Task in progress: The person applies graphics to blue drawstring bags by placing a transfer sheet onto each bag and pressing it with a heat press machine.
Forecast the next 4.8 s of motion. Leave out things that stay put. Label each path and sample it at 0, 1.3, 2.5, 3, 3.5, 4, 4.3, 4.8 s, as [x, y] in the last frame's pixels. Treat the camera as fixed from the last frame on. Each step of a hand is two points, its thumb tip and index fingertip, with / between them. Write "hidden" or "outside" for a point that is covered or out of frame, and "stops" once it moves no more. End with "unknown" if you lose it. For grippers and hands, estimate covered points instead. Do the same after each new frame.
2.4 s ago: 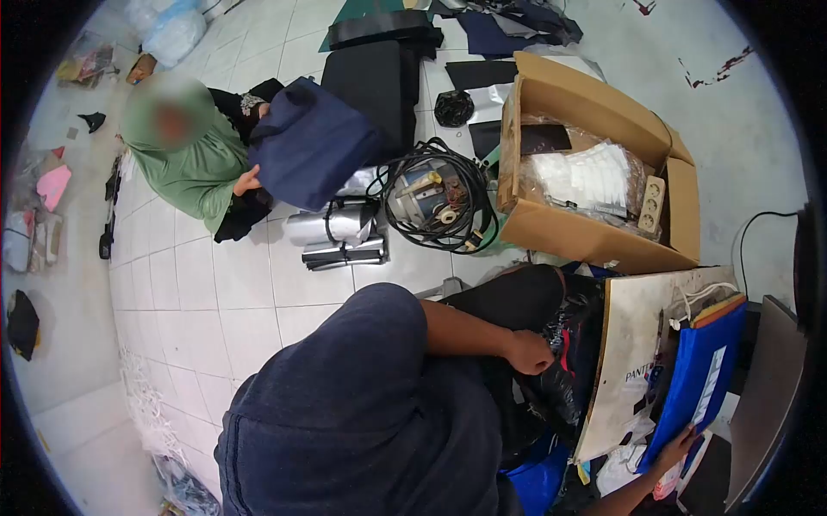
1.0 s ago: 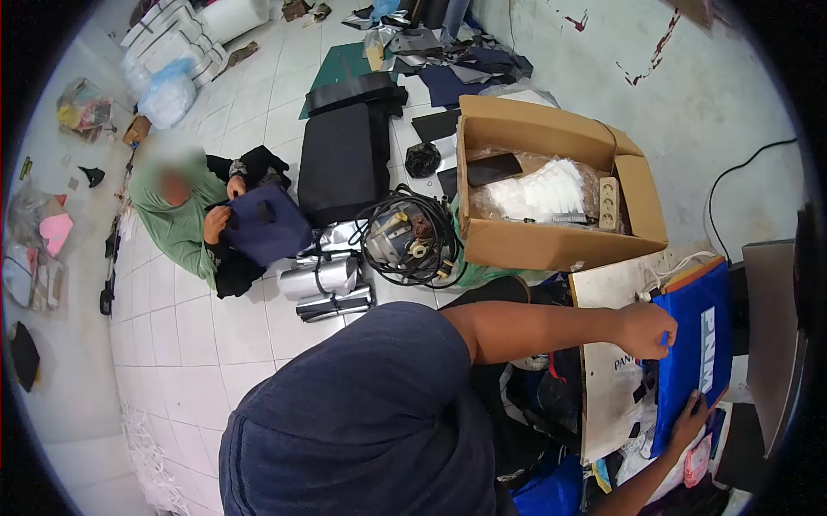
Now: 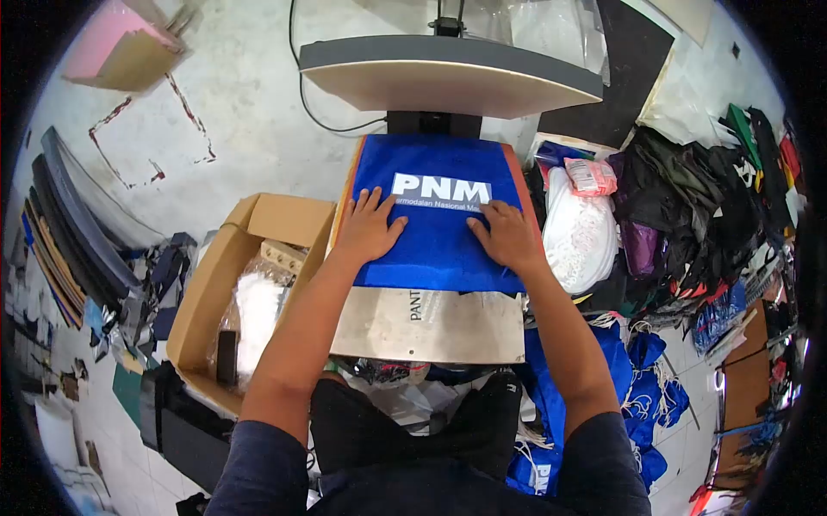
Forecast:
left hand: [403, 219]/[390, 193] [392, 206]/[386, 187] [387, 211]/[389, 195] stops
right hand: [473, 221]/[485, 205] [493, 211]/[504, 196] [489, 220]/[495, 204] stops

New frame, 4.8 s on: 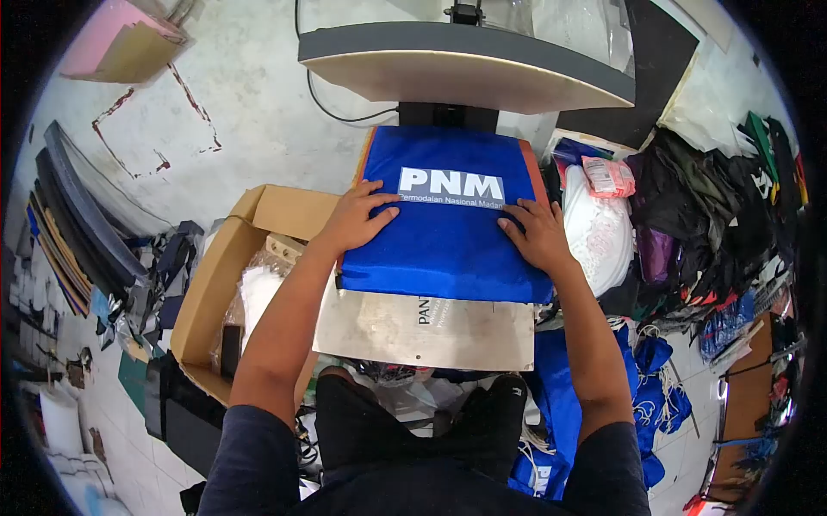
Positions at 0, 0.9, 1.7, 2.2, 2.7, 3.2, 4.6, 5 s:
small logo transfer sheet: hidden hidden hidden hidden hidden [265, 342] [393, 332] [471, 230]
left hand: [394, 212]/[395, 197] [393, 213]/[395, 197] [348, 198]/[347, 182] [245, 322]/[241, 323] [277, 345]/[266, 329] [266, 357]/[257, 341] [392, 340]/[392, 332] [449, 300]/[435, 262]
right hand: [505, 224]/[511, 208] [505, 223]/[511, 208] [526, 226]/[531, 210] [477, 433]/[481, 433] [465, 429]/[472, 429] [465, 423]/[472, 423] [416, 341]/[420, 332] [493, 231]/[494, 234]

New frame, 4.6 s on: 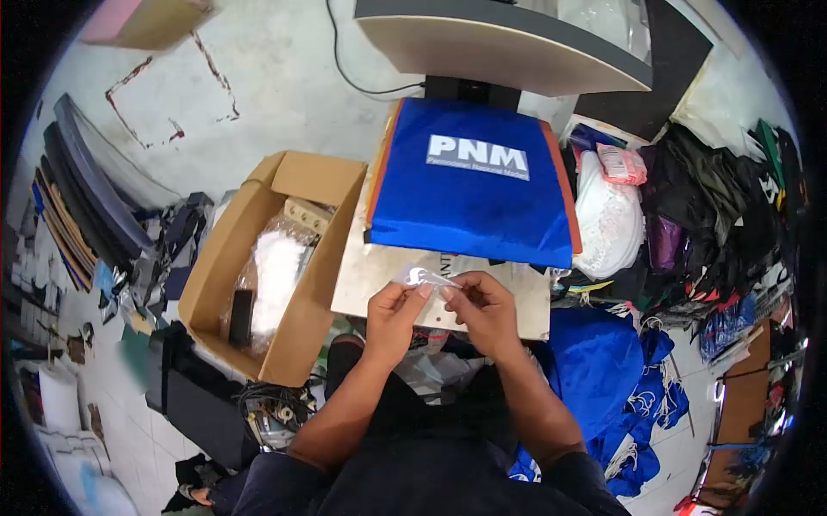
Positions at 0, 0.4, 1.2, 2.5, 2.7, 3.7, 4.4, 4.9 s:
small logo transfer sheet: [425, 281] [496, 194] [476, 213] stops
heat press upper plate with lever handle: [501, 41] [501, 41] [501, 41] [501, 41] [501, 41] [501, 41] [501, 41] [494, 67]
left hand: [426, 288]/[425, 281] [478, 255]/[467, 218] [475, 244]/[463, 213] [475, 246]/[466, 216] [474, 246]/[465, 215] [469, 245]/[458, 216] [442, 242]/[433, 215] [314, 301]/[317, 304]
right hand: [450, 289]/[453, 281] [521, 194]/[521, 197] [499, 212]/[501, 206] unknown

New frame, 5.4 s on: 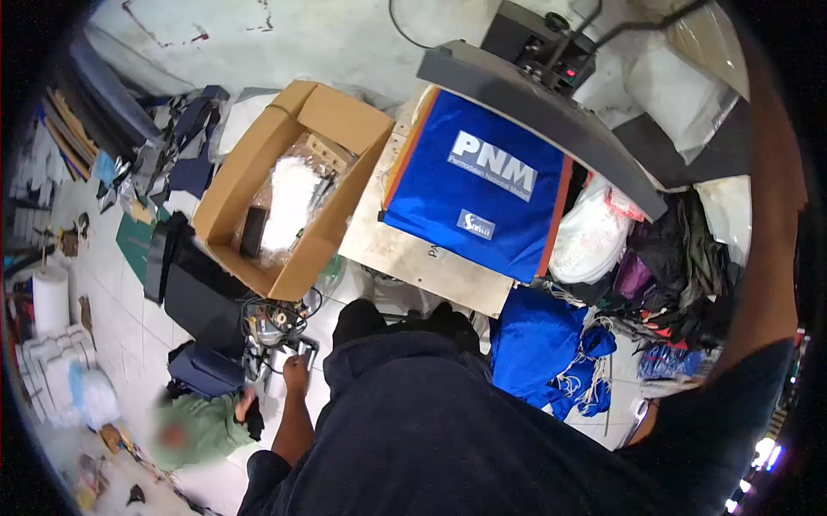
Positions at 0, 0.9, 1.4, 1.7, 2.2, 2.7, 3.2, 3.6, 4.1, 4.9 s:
heat press upper plate with lever handle: [521, 110] [460, 142] [459, 153] [478, 161] [477, 181] [468, 179] [462, 173] [524, 162] [490, 154] [497, 160]

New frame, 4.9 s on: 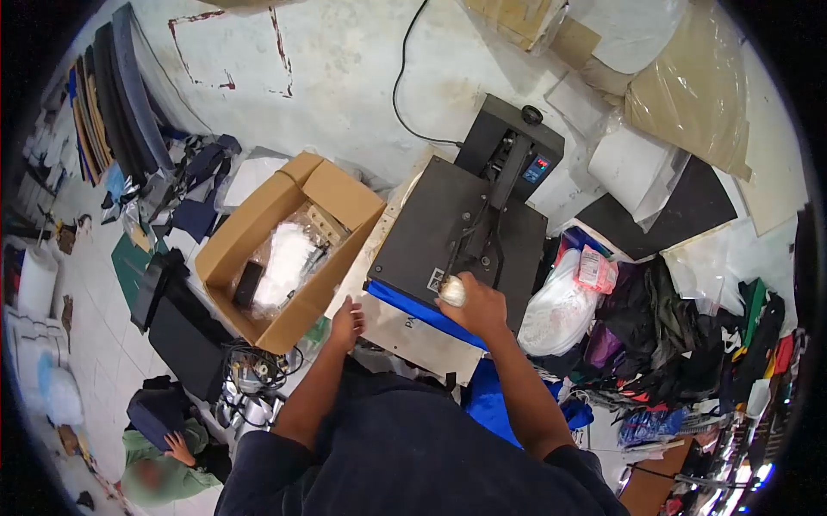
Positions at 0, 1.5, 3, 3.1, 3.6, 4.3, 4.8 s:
blue drawstring bag: [420, 313] [420, 313] [420, 313] [420, 313] [432, 276] [464, 307] [463, 275]
heat press upper plate with lever handle: [465, 243] [456, 244] [522, 208] [530, 203] [518, 186] stops
left hand: [348, 297]/[361, 307] [366, 268]/[382, 272] [366, 269]/[372, 273] [365, 270]/[371, 273] [359, 267]/[360, 266] [424, 265]/[423, 259] [410, 186]/[403, 200]
right hand: [440, 303]/[460, 281] [442, 309]/[456, 281] [606, 52]/[623, 37] [608, 54]/[625, 35] [475, 283]/[487, 268] [429, 289]/[441, 275] [440, 303]/[443, 292]

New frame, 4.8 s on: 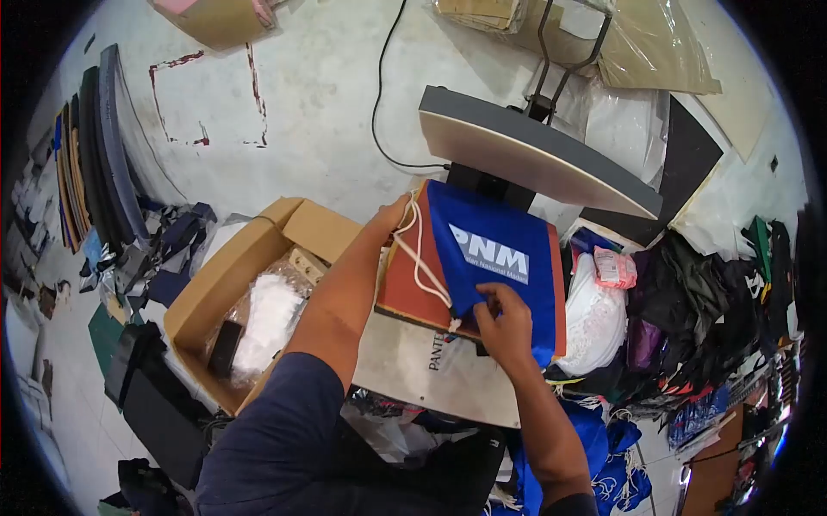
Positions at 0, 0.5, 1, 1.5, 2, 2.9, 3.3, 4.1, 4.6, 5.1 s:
blue drawstring bag: [498, 271] [485, 261] [547, 256] [599, 268] [684, 355] outside outside stops
large PNM logo transfer sheet: [491, 254] [485, 256] [555, 246] [612, 239] [695, 327] outside outside outside stops
blue drawstring bag: [584, 432] [584, 432] [584, 432] [584, 432] [584, 432] [584, 432] [584, 432] [584, 432] [564, 460] [565, 453]
left hand: [409, 194]/[400, 219] [419, 174]/[419, 178] [450, 189]/[448, 189] [428, 262]/[428, 248] [304, 381]/[307, 373] [335, 418]/[337, 412] [324, 435]/[328, 430] [344, 457]/[346, 454] [351, 444]/[352, 444] [345, 444]/[346, 444]
right hand: [481, 305]/[482, 290] [475, 300]/[475, 283] [591, 261]/[590, 252] [687, 275]/[686, 270] [763, 351]/[767, 349] outside outside [540, 461]/[555, 453] [514, 435]/[532, 424] [614, 436]/[613, 434]

